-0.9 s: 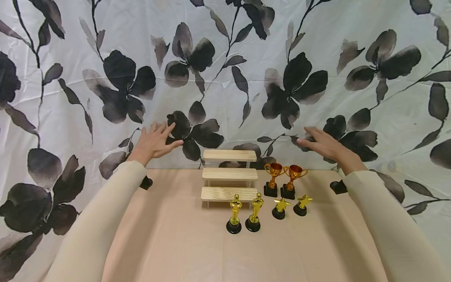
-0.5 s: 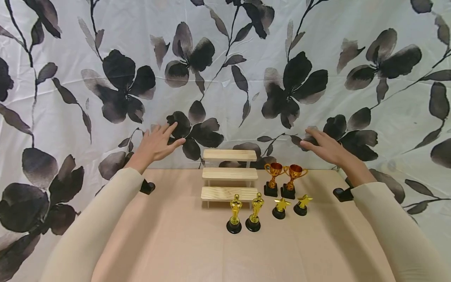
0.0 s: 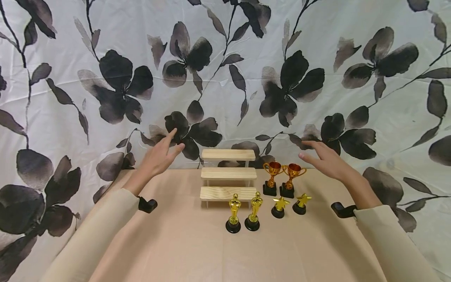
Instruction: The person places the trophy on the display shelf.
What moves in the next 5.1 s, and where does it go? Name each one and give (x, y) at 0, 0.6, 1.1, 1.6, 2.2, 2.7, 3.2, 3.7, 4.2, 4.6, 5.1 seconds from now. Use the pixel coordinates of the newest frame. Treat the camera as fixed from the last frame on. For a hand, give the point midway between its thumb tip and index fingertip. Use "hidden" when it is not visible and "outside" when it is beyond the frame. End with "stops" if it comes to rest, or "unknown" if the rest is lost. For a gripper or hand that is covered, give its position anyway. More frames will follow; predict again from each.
left hand: (185, 136) (189, 159) (200, 177) (209, 186) (210, 187) (210, 187) (209, 187) (209, 187) (209, 187) stops
right hand: (307, 149) (310, 160) (311, 167) (307, 170) (301, 172) (298, 173) (295, 176) stops

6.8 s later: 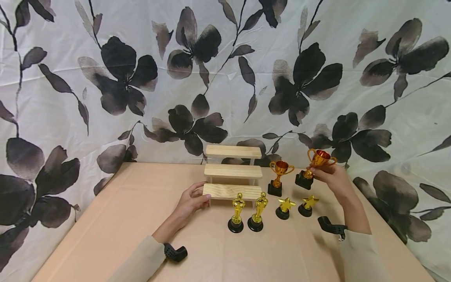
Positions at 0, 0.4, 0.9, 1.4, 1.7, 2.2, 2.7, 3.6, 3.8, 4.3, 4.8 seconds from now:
orange-gold cup trophy with black base: (312, 168) (314, 168) (314, 166) (313, 164) (311, 164) (306, 163) (299, 163) (288, 158) (286, 154) (284, 150) (278, 146)
right hand: (317, 166) (319, 164) (319, 163) (318, 162) (315, 162) (310, 161) (304, 162) (292, 156) (290, 152) (286, 148) (281, 144)

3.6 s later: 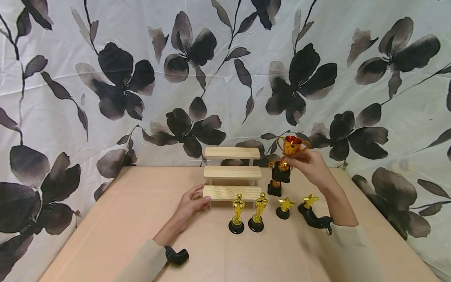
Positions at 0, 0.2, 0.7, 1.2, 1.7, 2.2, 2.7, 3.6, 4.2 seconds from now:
orange-gold cup trophy with black base: (286, 157) (285, 154) (282, 150) (276, 146) (267, 141) (258, 135) (249, 133) (236, 129) (229, 129)
right hand: (290, 155) (289, 152) (285, 148) (279, 144) (270, 140) (260, 135) (251, 133) (239, 128) (232, 128)

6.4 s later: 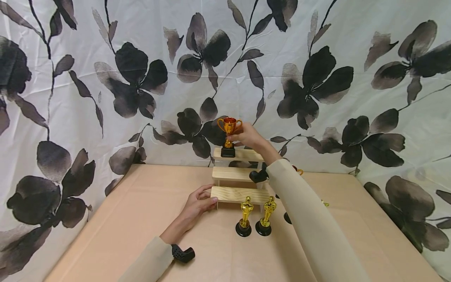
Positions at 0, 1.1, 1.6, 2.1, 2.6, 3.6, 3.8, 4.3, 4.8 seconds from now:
right hand: (233, 136) (239, 138) (257, 136) (274, 143) (293, 154) (301, 167) (300, 167) (294, 172) (293, 172)

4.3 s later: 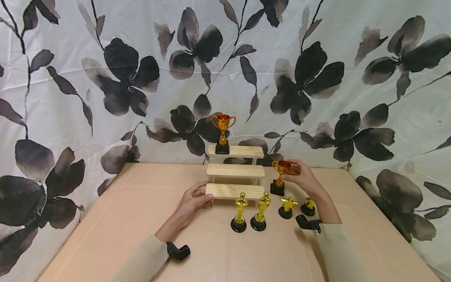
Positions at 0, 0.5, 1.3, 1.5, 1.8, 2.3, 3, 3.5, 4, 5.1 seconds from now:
orange-gold cup trophy with black base: (280, 178) (280, 177) (278, 178) (277, 179) (278, 179) (278, 177) (281, 173) (281, 172) (281, 169) (283, 164)
right hand: (288, 169) (287, 169) (284, 177) (282, 178) (282, 178) (282, 176) (285, 174) (284, 172) (284, 169) (285, 164)

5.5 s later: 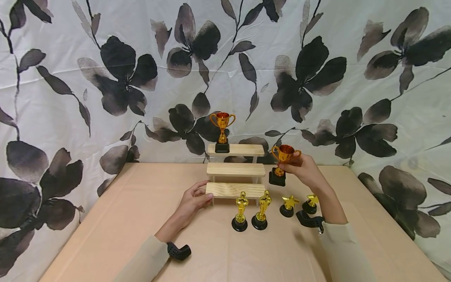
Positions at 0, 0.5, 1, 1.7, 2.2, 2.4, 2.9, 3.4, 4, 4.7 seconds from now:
orange-gold cup trophy with black base: (281, 164) (281, 165) (282, 164) (279, 164) (277, 161) (277, 159) (275, 156) (274, 149) (267, 140) (264, 130)
right hand: (285, 163) (286, 162) (285, 160) (284, 161) (282, 158) (282, 156) (279, 151) (278, 145) (272, 137) (268, 126)

